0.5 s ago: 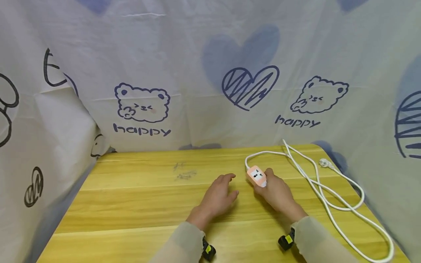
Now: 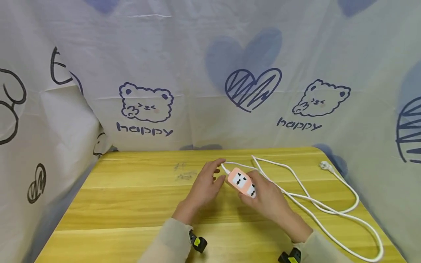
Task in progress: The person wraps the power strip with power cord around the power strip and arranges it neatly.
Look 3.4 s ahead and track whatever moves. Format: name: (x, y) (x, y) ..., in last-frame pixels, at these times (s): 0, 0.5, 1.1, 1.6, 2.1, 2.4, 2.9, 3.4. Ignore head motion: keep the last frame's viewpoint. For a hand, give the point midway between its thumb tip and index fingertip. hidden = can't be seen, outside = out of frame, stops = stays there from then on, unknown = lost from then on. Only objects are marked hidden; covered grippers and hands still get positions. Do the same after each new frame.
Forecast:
pink power strip with white cord: (246, 186) (256, 173) (252, 174) (237, 197) (231, 211) (241, 184) (245, 188) (235, 220)
left hand: (223, 166) (204, 160) (205, 172) (195, 169) (215, 161) (227, 186) (208, 195) (211, 193)
right hand: (240, 184) (246, 168) (244, 163) (228, 187) (224, 208) (231, 183) (233, 182) (229, 220)

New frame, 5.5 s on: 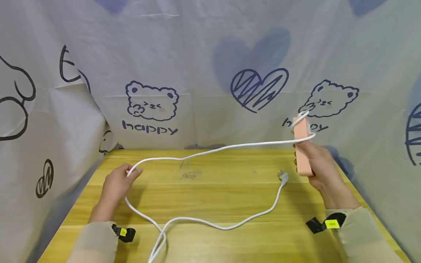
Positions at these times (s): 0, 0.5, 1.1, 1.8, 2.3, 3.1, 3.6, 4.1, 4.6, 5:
pink power strip with white cord: (303, 145) (245, 163) (243, 171) (232, 211) (227, 193) (237, 173) (246, 169) (247, 166) (238, 177) (227, 212)
left hand: (143, 170) (215, 169) (214, 188) (209, 188) (214, 173) (215, 180) (207, 181) (209, 174) (213, 153) (218, 170)

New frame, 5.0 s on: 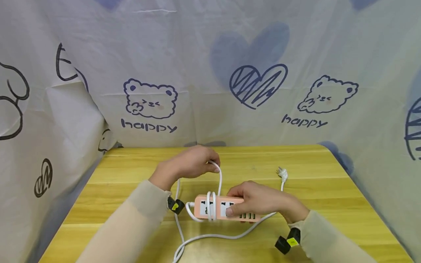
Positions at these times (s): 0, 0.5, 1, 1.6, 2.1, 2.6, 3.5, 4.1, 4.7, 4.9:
pink power strip with white cord: (227, 209) (233, 175) (234, 164) (238, 159) (241, 162) (242, 168) (223, 216) (228, 179) (233, 166) (233, 166)
left hand: (217, 167) (222, 157) (220, 166) (215, 169) (207, 175) (203, 178) (214, 172) (218, 162) (218, 171) (217, 172)
right hand: (225, 205) (227, 173) (230, 163) (233, 159) (238, 161) (240, 172) (224, 210) (227, 178) (231, 168) (232, 167)

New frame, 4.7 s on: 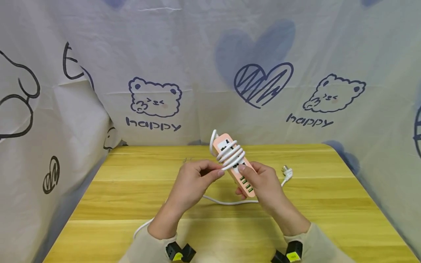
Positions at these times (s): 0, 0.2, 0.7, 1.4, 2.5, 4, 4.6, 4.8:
pink power strip with white cord: (237, 165) (238, 165) (243, 162) (247, 203) (240, 183) (260, 154) (272, 147) (273, 146)
left hand: (222, 170) (221, 171) (215, 180) (200, 186) (220, 175) (209, 186) (199, 175) (191, 164)
right hand: (235, 167) (236, 166) (243, 162) (247, 201) (240, 183) (262, 153) (274, 145) (275, 144)

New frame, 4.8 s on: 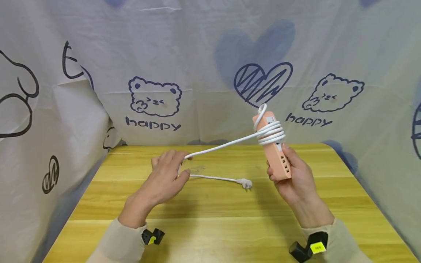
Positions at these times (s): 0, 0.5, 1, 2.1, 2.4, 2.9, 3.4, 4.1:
pink power strip with white cord: (273, 145) (292, 138) (284, 144) (307, 134) (312, 130) (294, 143) (282, 150) (251, 168)
left hand: (191, 163) (182, 160) (165, 137) (148, 139) (139, 129) (139, 143) (177, 149) (223, 186)
right hand: (275, 143) (292, 136) (285, 142) (305, 133) (310, 130) (292, 140) (280, 149) (251, 166)

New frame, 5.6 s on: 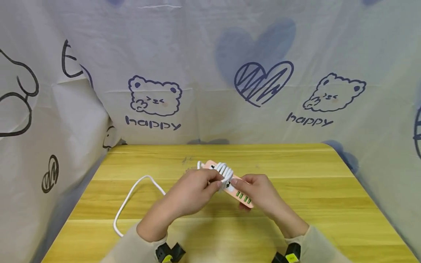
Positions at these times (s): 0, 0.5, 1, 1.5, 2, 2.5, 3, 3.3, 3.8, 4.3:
pink power strip with white cord: (229, 184) (232, 172) (242, 165) (237, 218) (223, 224) (225, 183) (233, 166) (233, 165) (240, 171) (222, 229)
left hand: (220, 182) (218, 181) (211, 184) (206, 198) (211, 179) (214, 171) (217, 180) (214, 182) (199, 185) (209, 180)
right hand: (229, 183) (233, 173) (244, 165) (238, 209) (228, 218) (226, 181) (235, 165) (238, 163) (243, 174) (229, 215)

